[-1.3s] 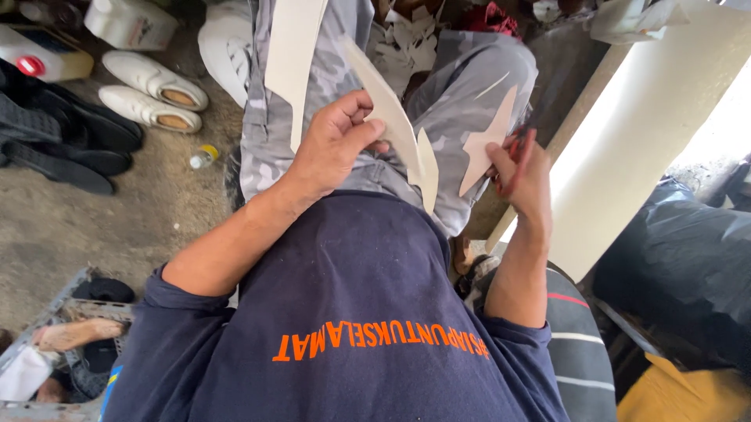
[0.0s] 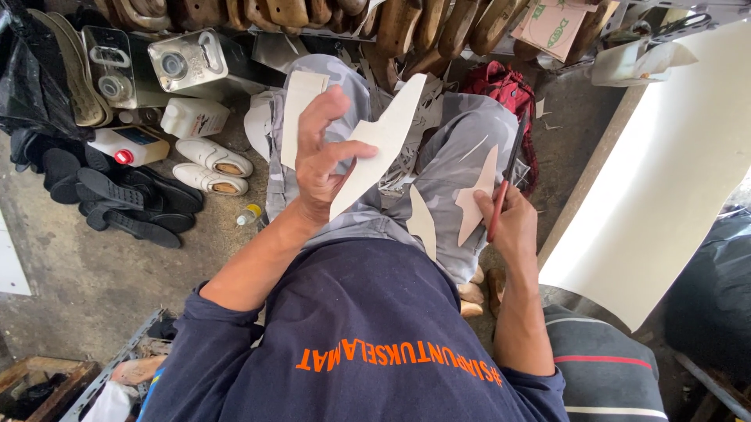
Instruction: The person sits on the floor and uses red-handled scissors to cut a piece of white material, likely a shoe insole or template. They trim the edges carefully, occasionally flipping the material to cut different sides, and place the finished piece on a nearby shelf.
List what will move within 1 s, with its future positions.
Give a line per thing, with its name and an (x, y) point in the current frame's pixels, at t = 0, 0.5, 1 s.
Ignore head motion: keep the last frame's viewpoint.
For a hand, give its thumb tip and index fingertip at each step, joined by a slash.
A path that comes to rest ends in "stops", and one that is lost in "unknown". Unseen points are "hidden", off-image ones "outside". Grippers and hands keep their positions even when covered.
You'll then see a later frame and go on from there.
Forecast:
white shoe-shaped cutout: (381, 143) (377, 134) (387, 126)
red-handled scissors: (506, 184) (516, 182) (424, 182)
left hand: (386, 157)/(377, 150) (383, 149)/(378, 138) (402, 174)/(401, 140)
right hand: (476, 195)/(489, 204) (473, 185)/(471, 177) (418, 181)/(410, 182)

